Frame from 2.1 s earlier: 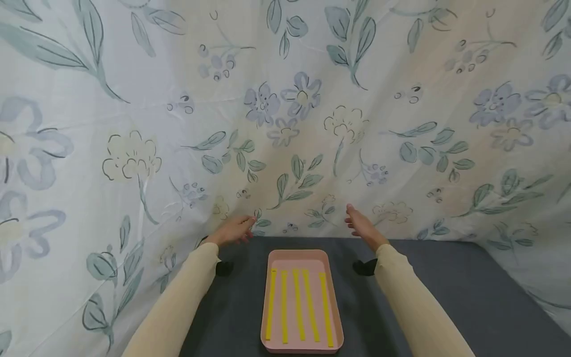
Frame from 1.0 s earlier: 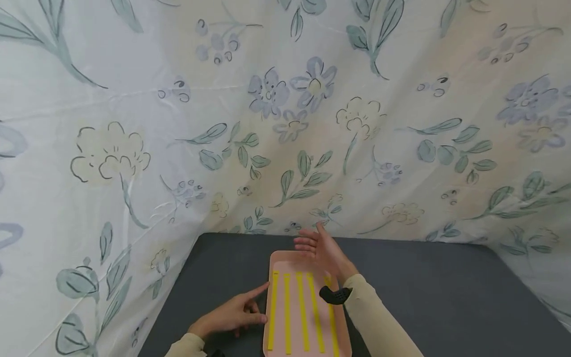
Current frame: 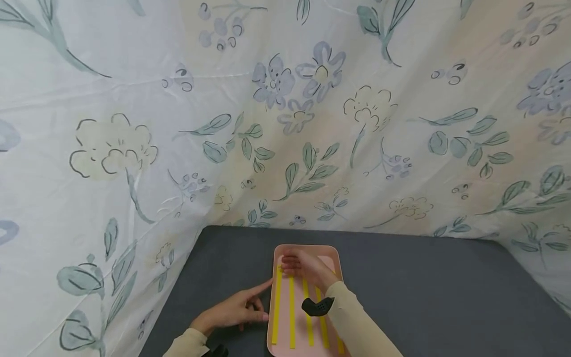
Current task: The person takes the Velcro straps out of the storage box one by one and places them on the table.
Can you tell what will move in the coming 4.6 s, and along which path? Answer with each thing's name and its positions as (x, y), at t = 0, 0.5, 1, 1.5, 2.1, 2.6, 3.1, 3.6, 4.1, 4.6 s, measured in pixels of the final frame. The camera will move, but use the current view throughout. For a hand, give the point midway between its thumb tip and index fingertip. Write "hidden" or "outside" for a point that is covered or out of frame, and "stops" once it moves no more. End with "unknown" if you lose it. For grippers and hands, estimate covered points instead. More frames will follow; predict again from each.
yellow Velcro strap: (277, 304) (277, 304) (277, 304) (277, 304) (283, 311) (287, 303) (299, 283) (315, 271) (334, 255) (357, 246)
right hand: (287, 254) (286, 267) (282, 274) (282, 274) (286, 268) (291, 258) (305, 240) (316, 222) (333, 205) (355, 193)

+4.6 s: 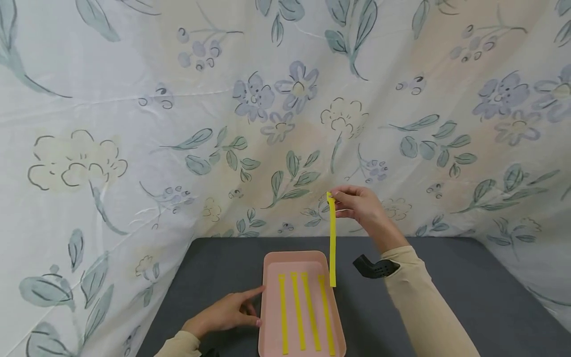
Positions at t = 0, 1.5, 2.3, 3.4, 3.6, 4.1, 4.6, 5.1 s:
yellow Velcro strap: (333, 239) (357, 259) (353, 272) (347, 288) (347, 289) (350, 294) stops
right hand: (333, 194) (351, 214) (348, 232) (345, 253) (347, 255) (348, 260) stops

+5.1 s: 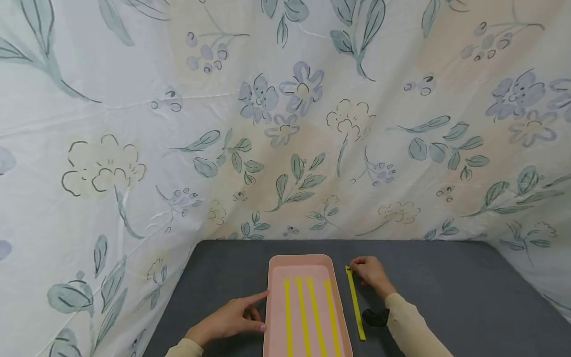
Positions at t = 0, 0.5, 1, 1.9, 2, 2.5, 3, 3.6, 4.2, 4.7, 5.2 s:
yellow Velcro strap: (355, 302) (348, 284) stops
right hand: (353, 267) (357, 252) (337, 227) (304, 227) (301, 230) (292, 247) (288, 260) (287, 276) (289, 283) stops

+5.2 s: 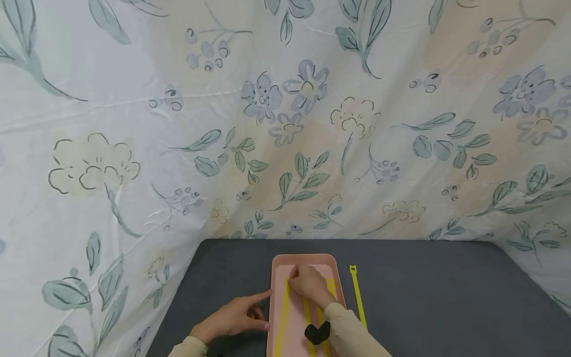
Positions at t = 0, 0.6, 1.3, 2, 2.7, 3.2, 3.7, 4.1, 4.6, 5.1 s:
yellow Velcro strap: (284, 316) (280, 311) (289, 300) (300, 280) (312, 259) (333, 247) (352, 243) (371, 247) (383, 262) (378, 279)
right hand: (293, 282) (287, 274) (292, 260) (299, 237) (312, 216) (330, 203) (347, 199) (364, 203) (375, 219) (370, 238)

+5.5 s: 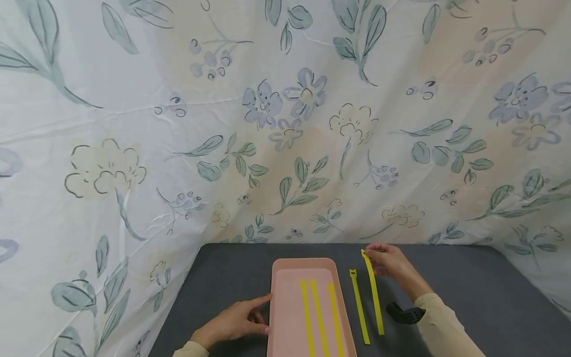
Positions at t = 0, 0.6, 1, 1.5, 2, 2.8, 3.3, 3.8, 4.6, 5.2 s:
yellow Velcro strap: (375, 292) (365, 299) (368, 303) (368, 303) (367, 301) (374, 297) stops
right hand: (368, 252) (369, 262) (367, 265) (368, 268) (370, 270) (363, 246) (334, 240) (315, 259) (319, 283) (313, 287)

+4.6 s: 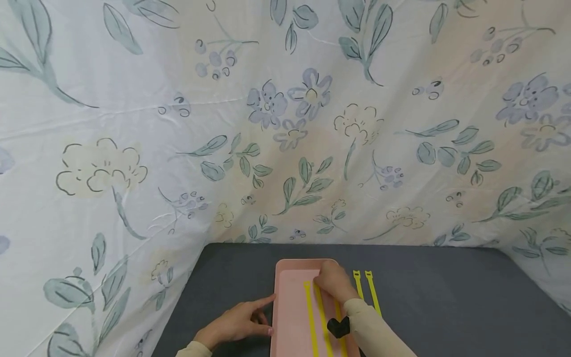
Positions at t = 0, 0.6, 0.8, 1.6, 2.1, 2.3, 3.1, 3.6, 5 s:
yellow Velcro strap: (323, 319) (323, 320) (315, 320) (314, 317) (314, 314) (313, 310) (314, 288) (317, 280) (378, 253)
right hand: (322, 284) (316, 287) (316, 287) (314, 279) (312, 273) (313, 269) (320, 250) (324, 238) (385, 209)

